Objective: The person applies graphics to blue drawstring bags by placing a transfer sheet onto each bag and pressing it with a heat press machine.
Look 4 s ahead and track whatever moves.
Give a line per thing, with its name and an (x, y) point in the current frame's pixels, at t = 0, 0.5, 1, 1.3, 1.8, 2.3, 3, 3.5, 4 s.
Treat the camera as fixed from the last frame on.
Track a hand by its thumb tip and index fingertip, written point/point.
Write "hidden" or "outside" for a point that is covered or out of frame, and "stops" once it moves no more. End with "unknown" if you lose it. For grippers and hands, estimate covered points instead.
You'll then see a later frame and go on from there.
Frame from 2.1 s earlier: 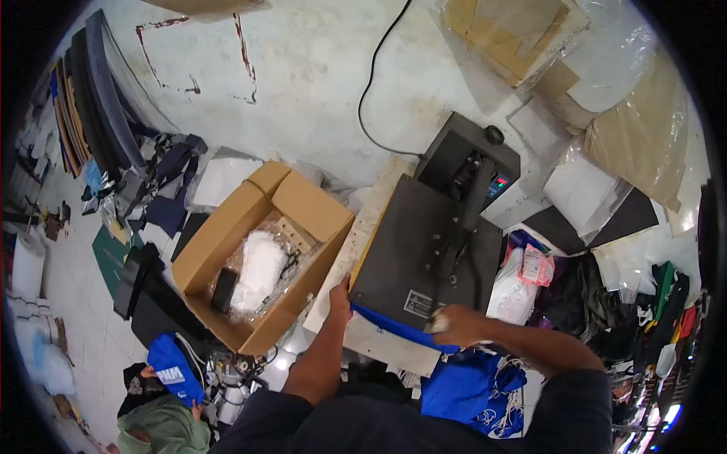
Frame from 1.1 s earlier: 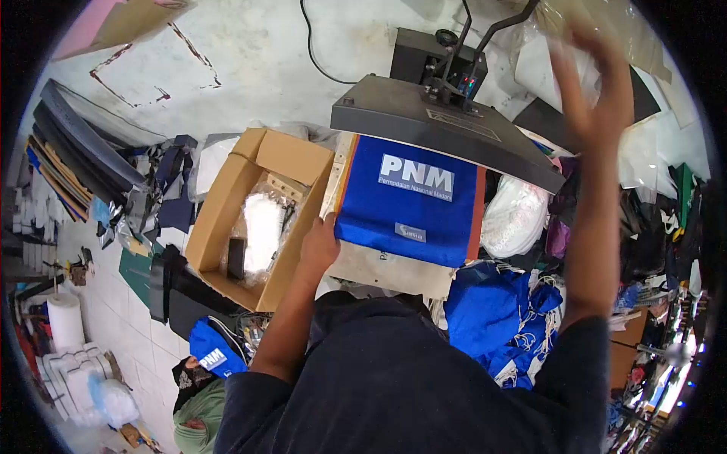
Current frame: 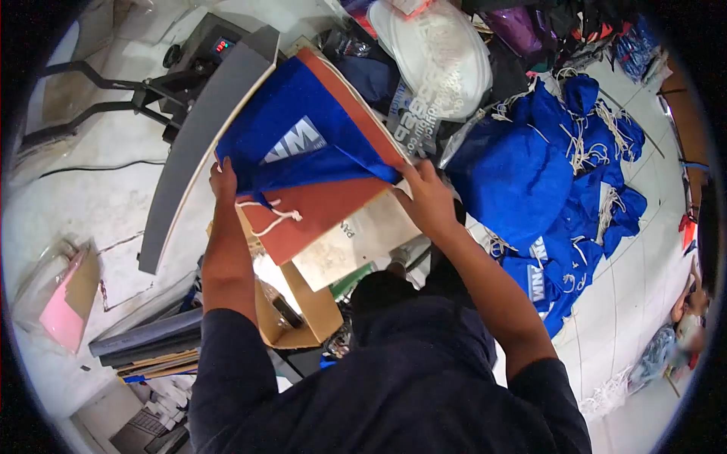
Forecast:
blue drawstring bag with PNM logo: (301, 136) (293, 136) (291, 108) (263, 102) (282, 143) (278, 160) (266, 169) (418, 25) (659, 197)
left hand: (227, 156)/(215, 161) (221, 144)/(213, 145) (219, 136)/(220, 140) (236, 205)/(252, 200) (237, 189)/(252, 186) (257, 181)/(264, 178) (218, 133)/(220, 127) (348, 148)/(349, 126) (275, 279)/(276, 269)
right hand: (392, 196)/(399, 166) (406, 148)/(406, 133) (354, 40)/(351, 26) (354, 6)/outside (387, 113)/(382, 94) (383, 139)/(379, 124) (441, 77)/(435, 73) outside (671, 291)/(674, 287)

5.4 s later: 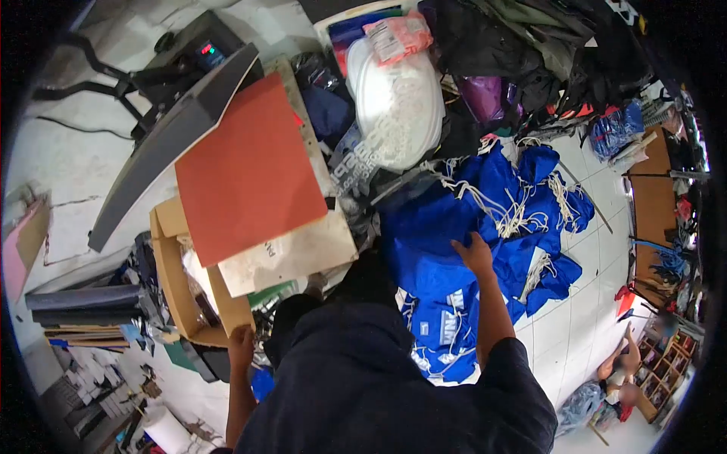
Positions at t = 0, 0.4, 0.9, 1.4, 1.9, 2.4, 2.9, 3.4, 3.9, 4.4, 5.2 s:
blue drawstring bag: (437, 244) (481, 282) (453, 309) (373, 271) (402, 324) (452, 340) (457, 255) (417, 266) (173, 361) (106, 389) (124, 360)
blue drawstring bag: hidden hidden hidden hidden hidden hidden hidden (452, 236) (444, 214) (519, 152) (416, 244)
left hand: (249, 329)/(251, 328) (261, 301)/(261, 294) (293, 285)/(297, 278) (372, 271)/(371, 262) (378, 380)/(376, 362) (434, 322)/(450, 301) (454, 303)/(449, 287) (395, 316)/(387, 300) (87, 401)/(79, 361) unknown
right hand: (457, 241)/(471, 236) (533, 256)/(536, 255) (514, 290)/(517, 288) (367, 353)/(379, 313) (429, 275)/(402, 237) (524, 360)/(531, 340) (504, 259)/(476, 256) (496, 226)/(482, 218) (527, 177)/(510, 168) (581, 141)/(559, 127) (465, 293)/(472, 294)

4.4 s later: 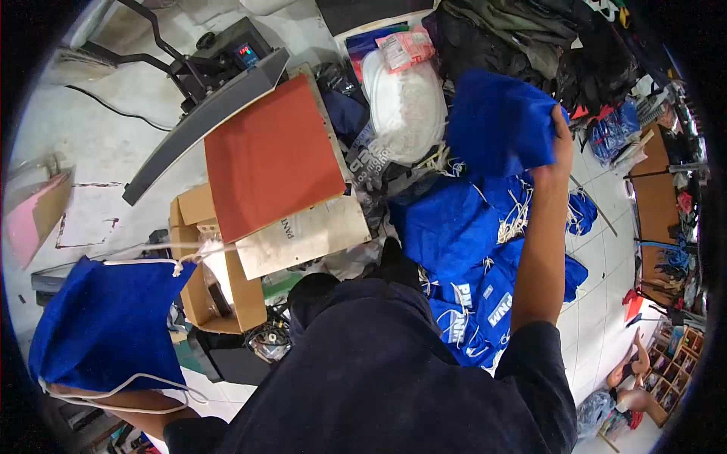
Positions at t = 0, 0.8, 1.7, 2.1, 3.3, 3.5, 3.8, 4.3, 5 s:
blue drawstring bag: (111, 323) (134, 315) (121, 355) (107, 300) (250, 210) (228, 210) (252, 182) (270, 163) (268, 162)
blue drawstring bag: (502, 125) (423, 229) stops
left hand: (48, 334)/(46, 309) (61, 349)/(53, 347) (71, 357)/(71, 341) (79, 344)/(81, 330) (200, 198)/(197, 190) (171, 206)/(169, 195) (172, 171)/(174, 163) (196, 123)/(194, 121) (196, 130)/(198, 135)
right hand: (548, 106)/(528, 98) (471, 282)/(478, 284) (180, 283)/(178, 280) (161, 242)/(152, 222) (281, 164)/(282, 148) (301, 188)/(304, 182) (310, 68)/(306, 77) (302, 54)/(307, 55) (277, 86)/(290, 79)

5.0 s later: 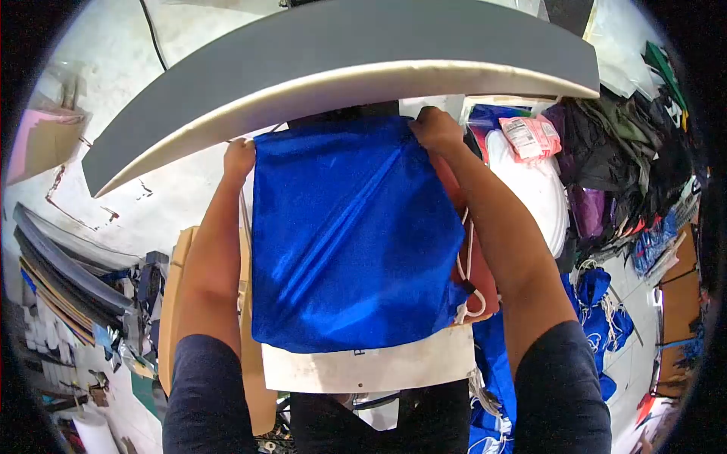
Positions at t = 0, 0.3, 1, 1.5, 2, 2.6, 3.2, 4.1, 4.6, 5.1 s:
blue drawstring bag: (350, 233) (362, 237) (364, 265) (358, 256) (366, 246) (368, 245) (369, 266) (349, 261) (357, 264) (364, 279)
left hand: (255, 144)/(254, 153) (259, 158)/(262, 163) (282, 361)/(273, 334) (244, 321)/(244, 289) (270, 149)/(269, 162) (264, 161)/(258, 166) (274, 354)/(253, 324) (252, 274)/(253, 275) (239, 308)/(228, 298) (272, 365)/(273, 351)
right hand: (406, 125)/(420, 124) (420, 124)/(438, 125) (460, 343)/(480, 319) (490, 342)/(494, 317) (493, 337)/(497, 306) (500, 335)/(506, 318) (489, 338)/(501, 319) (484, 339)/(492, 325) (498, 342)/(499, 327) (497, 339)/(501, 328)

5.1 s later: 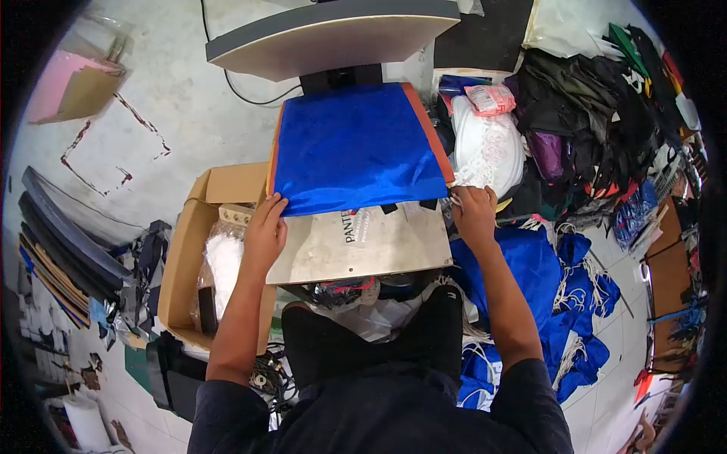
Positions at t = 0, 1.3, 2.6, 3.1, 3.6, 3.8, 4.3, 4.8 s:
PNM logo transfer sheet: hidden hidden hidden hidden hidden hidden (228, 269) (208, 222)
left hand: (281, 221)/(285, 201) (281, 134)/(273, 141) (234, 288)/(226, 286) (231, 288)/(231, 286) (221, 278)/(218, 279) (233, 271)/(221, 271) (213, 269)/(213, 270) (174, 230)/(173, 225)
right hand: (458, 204)/(458, 190) (355, 123)/(366, 101) (462, 318)/(467, 317) (465, 314)/(470, 317) (455, 328)/(459, 329) (461, 337)/(465, 340) (464, 333)/(466, 332) (380, 297)/(380, 289)

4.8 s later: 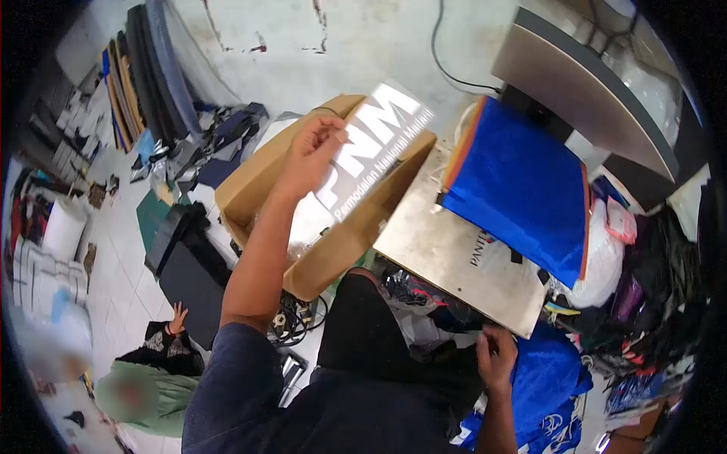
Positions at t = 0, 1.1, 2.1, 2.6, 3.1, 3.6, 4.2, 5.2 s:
PNM logo transfer sheet: (370, 152) (552, 172) (536, 173) stops
left hand: (343, 135)/(343, 129) (506, 177)/(499, 148) (485, 134)/(471, 131) (483, 134)/(471, 123) (510, 184)/(491, 148) (522, 193)/(509, 160) (520, 199)/(507, 165) (408, 340)/(410, 338)
right hand: (482, 337)/(488, 331) (582, 191)/(581, 195) (580, 206)/(586, 208) (579, 208)/(587, 207) (546, 205)/(560, 192) (546, 205)/(558, 192) (554, 208)/(562, 202) (563, 206)/(570, 199)

